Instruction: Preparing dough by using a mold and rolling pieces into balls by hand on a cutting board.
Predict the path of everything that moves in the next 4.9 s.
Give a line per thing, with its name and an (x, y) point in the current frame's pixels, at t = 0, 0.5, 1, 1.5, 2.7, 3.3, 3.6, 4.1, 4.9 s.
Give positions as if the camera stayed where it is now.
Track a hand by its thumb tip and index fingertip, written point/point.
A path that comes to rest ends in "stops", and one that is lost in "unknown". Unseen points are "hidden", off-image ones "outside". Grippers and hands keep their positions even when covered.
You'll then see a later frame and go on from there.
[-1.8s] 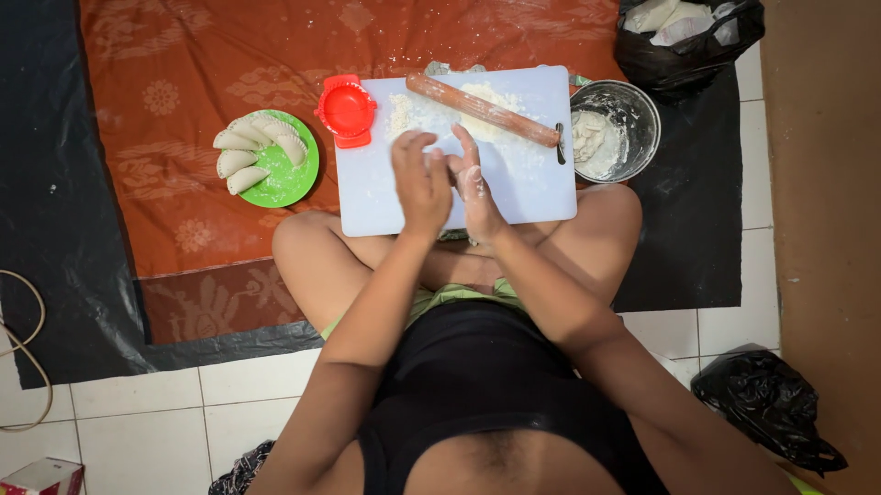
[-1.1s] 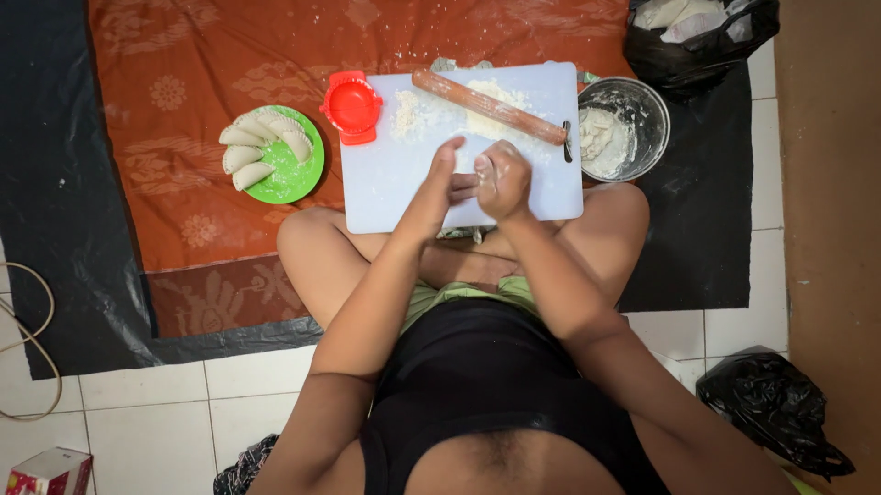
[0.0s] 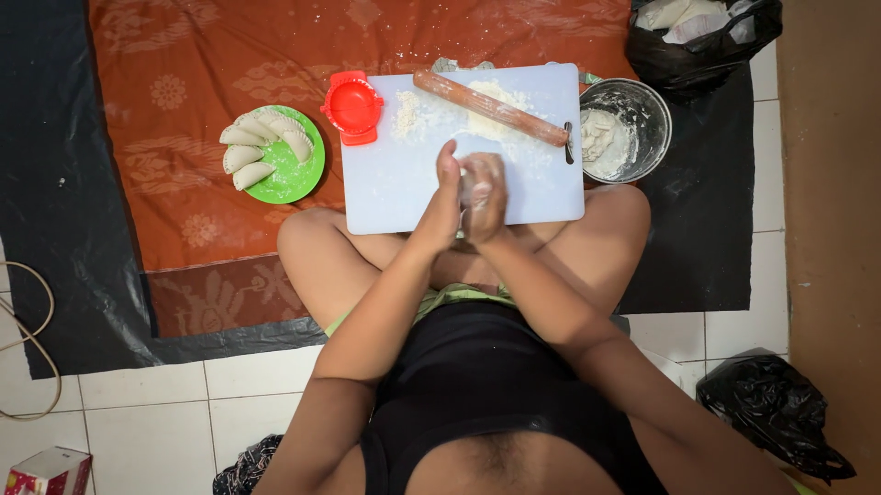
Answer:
small white dough ball: (467, 190) (473, 166) (427, 175) (493, 180) (483, 187) (415, 172) (439, 184) (493, 186) (455, 186)
left hand: (444, 148)/(447, 138) (464, 167)/(474, 146) (437, 152)/(442, 178) (447, 144)/(464, 153) (436, 151)/(452, 142) (418, 151)/(425, 149) (419, 151)/(439, 162) (441, 162)/(455, 159) (436, 149)/(444, 156)
right hand: (486, 191)/(455, 166) (495, 159)/(482, 141) (468, 202)/(456, 160) (499, 158)/(486, 160) (465, 168)/(470, 180) (492, 178)/(457, 150) (472, 208)/(450, 168) (496, 159)/(487, 188) (459, 192)/(447, 164)

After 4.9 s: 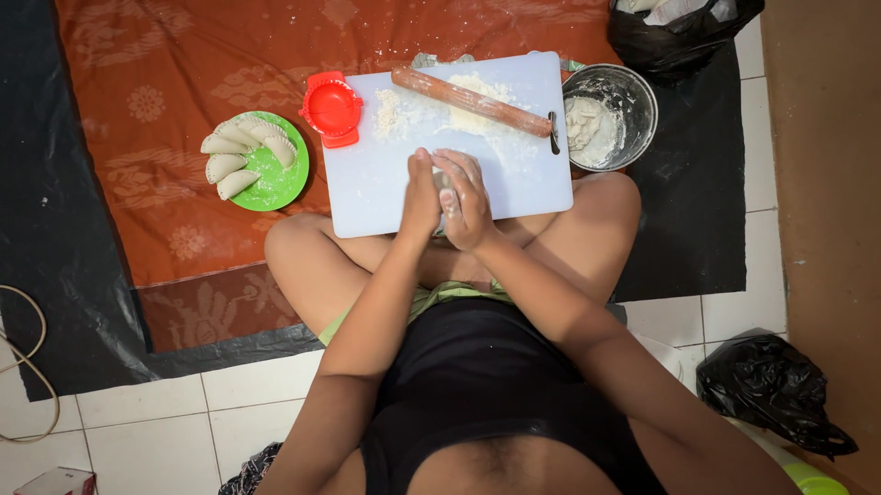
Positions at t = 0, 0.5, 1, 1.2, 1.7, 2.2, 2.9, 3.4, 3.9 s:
small white dough ball: (442, 184) (485, 173) (403, 175) (433, 190) (475, 185) (414, 183) (486, 183) (423, 188) (485, 186)
left hand: (420, 147)/(431, 153) (433, 160)/(447, 162) (415, 148)/(417, 176) (409, 147)/(431, 162) (439, 161)/(454, 161) (409, 150)/(419, 174) (449, 170)/(458, 160) (430, 161)/(438, 193) (431, 163)/(452, 172)
right hand: (446, 190)/(432, 162) (468, 153)/(470, 179) (462, 178)/(441, 163) (439, 201)/(421, 172) (486, 159)/(471, 184) (466, 184)/(444, 171) (506, 148)/(486, 176) (477, 186)/(451, 171) (464, 174)/(475, 169)

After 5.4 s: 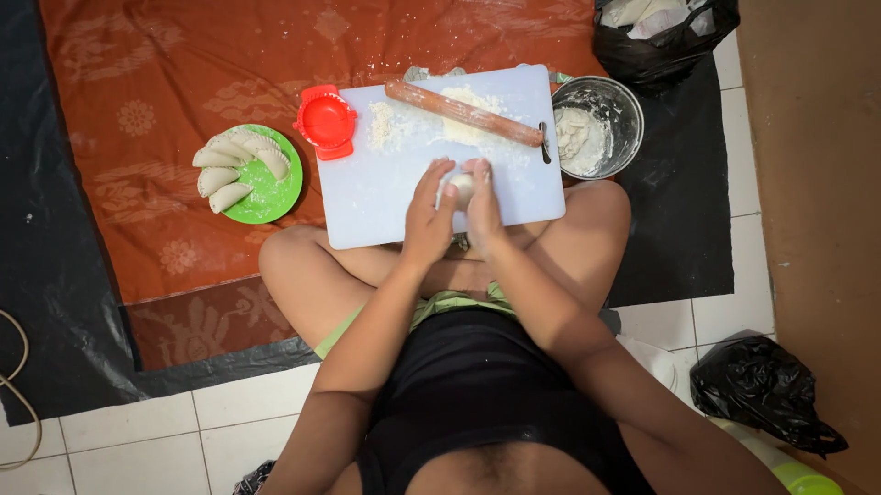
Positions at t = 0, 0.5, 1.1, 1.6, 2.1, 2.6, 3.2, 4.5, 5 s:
small white dough ball: (461, 190) (409, 197) (479, 196) (419, 189) (467, 187) (430, 184) (441, 196) (465, 190) (441, 183)
left hand: (449, 185)/(455, 164) (405, 169)/(425, 197) (439, 181)/(451, 173) (403, 166)/(427, 174) (428, 167)/(437, 157) (441, 173)/(433, 153) (418, 164)/(424, 164) (415, 162)/(438, 160) (451, 174)/(446, 161)
right hand: (488, 158)/(460, 165) (475, 214)/(437, 183) (489, 167)/(480, 197) (490, 175)/(437, 189) (467, 174)/(452, 179) (479, 169)/(447, 149) (452, 191)/(427, 182) (454, 176)/(447, 192) (472, 161)/(454, 151)

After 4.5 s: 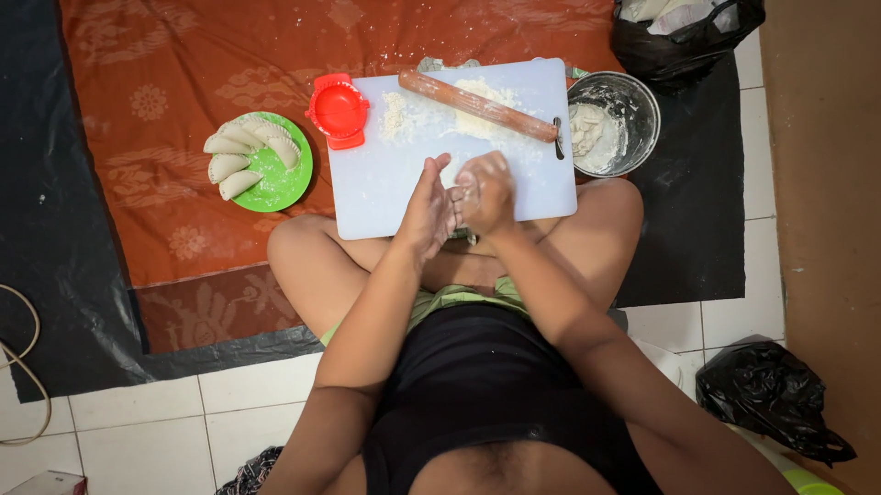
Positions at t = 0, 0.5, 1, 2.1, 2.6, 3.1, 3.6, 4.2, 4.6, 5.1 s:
small white dough ball: (475, 186) (450, 178) (452, 198) hidden hidden hidden hidden hidden hidden hidden
left hand: (426, 156)/(448, 155) (461, 169)/(456, 156) (430, 161)/(445, 169) (375, 170)/(392, 176) (376, 181)/(387, 183) (401, 172)/(407, 173) (394, 176)/(400, 178) (397, 180)/(403, 181) (406, 180)/(412, 180) (409, 181)/(415, 182)
right hand: (464, 170)/(457, 187) (482, 157)/(464, 146) (465, 201)/(446, 177) (443, 155)/(431, 142) (437, 177)/(428, 154) (443, 160)/(436, 145) (454, 166)/(455, 152) (460, 170)/(456, 150) (447, 158)/(447, 145) (452, 145)/(448, 133)

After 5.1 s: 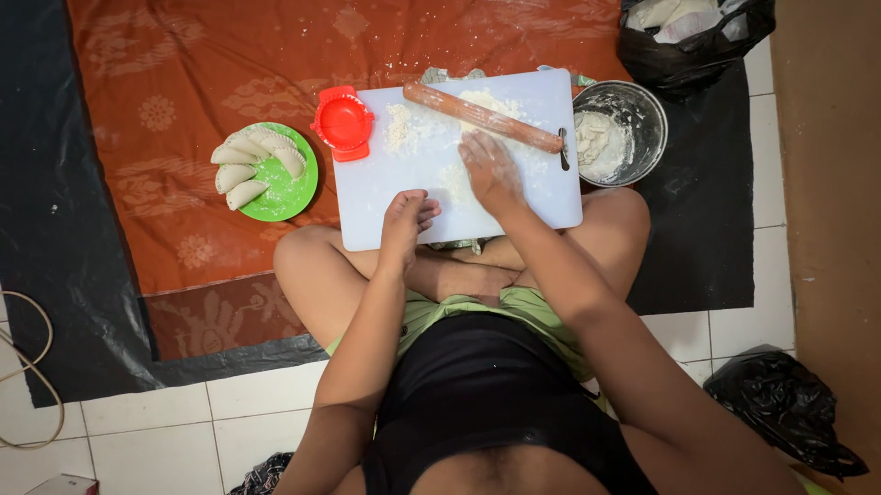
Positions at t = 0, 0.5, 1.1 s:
right hand: (463, 160)/(459, 147) (461, 186)/(459, 167) (487, 166)/(479, 149)

